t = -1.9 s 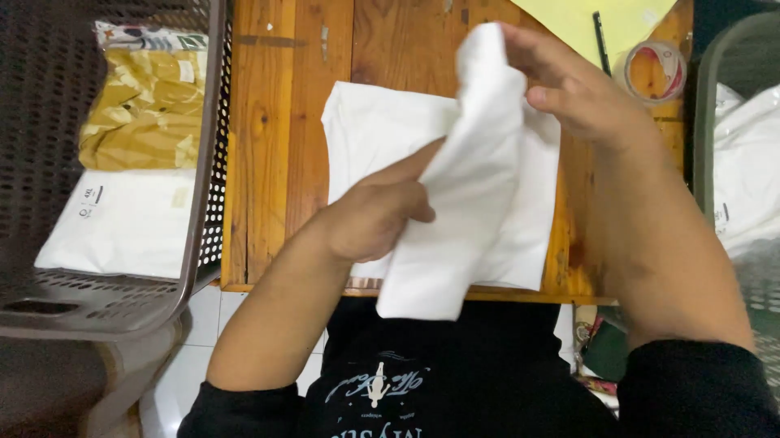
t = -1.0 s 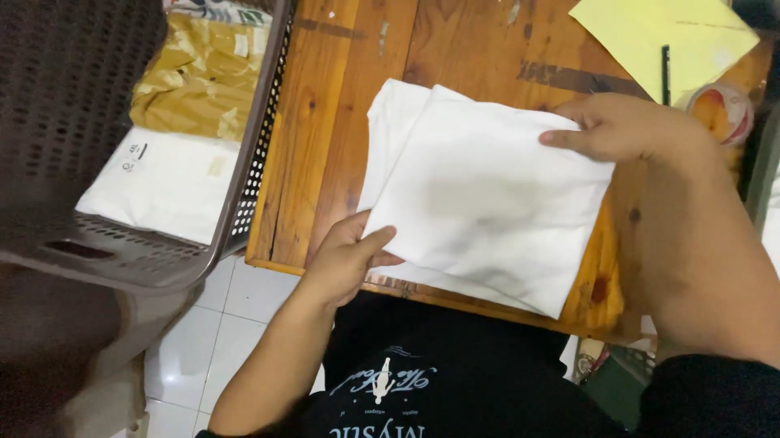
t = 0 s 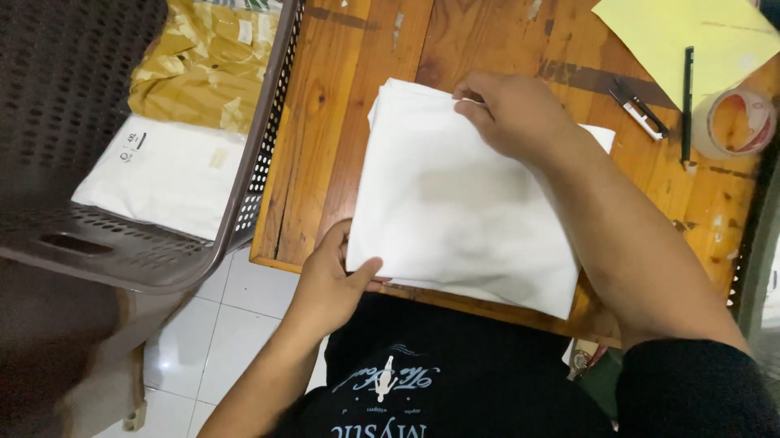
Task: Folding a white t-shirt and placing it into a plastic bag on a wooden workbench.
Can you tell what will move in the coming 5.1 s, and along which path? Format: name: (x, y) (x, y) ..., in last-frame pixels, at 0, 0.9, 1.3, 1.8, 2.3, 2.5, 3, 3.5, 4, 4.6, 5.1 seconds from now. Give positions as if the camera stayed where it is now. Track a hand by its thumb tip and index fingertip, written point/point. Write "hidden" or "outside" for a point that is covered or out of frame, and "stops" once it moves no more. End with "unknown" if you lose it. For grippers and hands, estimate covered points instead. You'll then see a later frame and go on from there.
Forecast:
white t-shirt: (469, 198) (480, 199) (488, 199) (507, 176) (494, 174) stops
left hand: (378, 259)/(366, 224) (431, 233)/(422, 181) (493, 258)/(458, 211) (476, 160)/(482, 142) (429, 107)/(443, 103) (419, 115)/(427, 109) (401, 209)/(397, 204) (407, 184)/(397, 167) (424, 96)/(405, 72) (421, 60)/(417, 68) (424, 44)/(426, 60)
right hand: (462, 103)/(463, 100) (504, 297)/(509, 217) (565, 186)/(575, 167) (460, 347)/(446, 312) (579, 234)/(587, 202) (561, 211)/(572, 192) (569, 238)/(581, 226) (584, 208)/(591, 193) (602, 94)/(620, 75) (604, 88)/(618, 60) (609, 85)/(624, 54)

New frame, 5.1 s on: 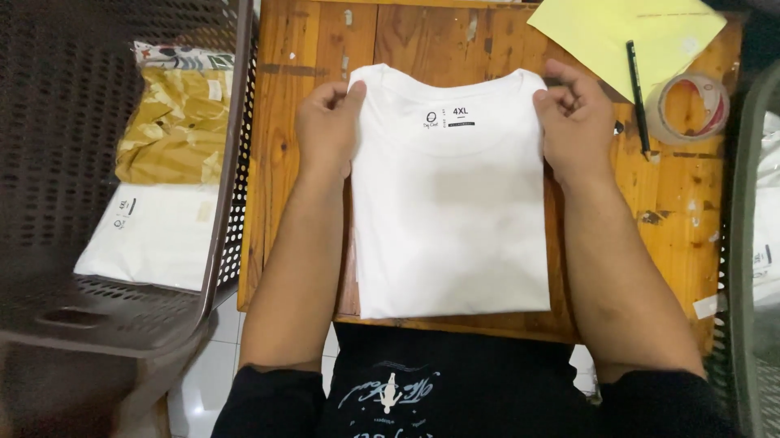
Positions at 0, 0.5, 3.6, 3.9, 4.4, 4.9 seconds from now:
clear plastic bag: hidden hidden outside outside (547, 163) (439, 154)
left hand: (357, 86)/(361, 100) (375, 182)/(354, 181) (484, 247)/(472, 203) (536, 271)/(544, 225) (412, 211)/(430, 211) (343, 192)/(359, 178)
right hand: (539, 95)/(549, 64) (515, 177)/(539, 132) outside outside (413, 274)/(394, 247) (539, 236)/(578, 196)

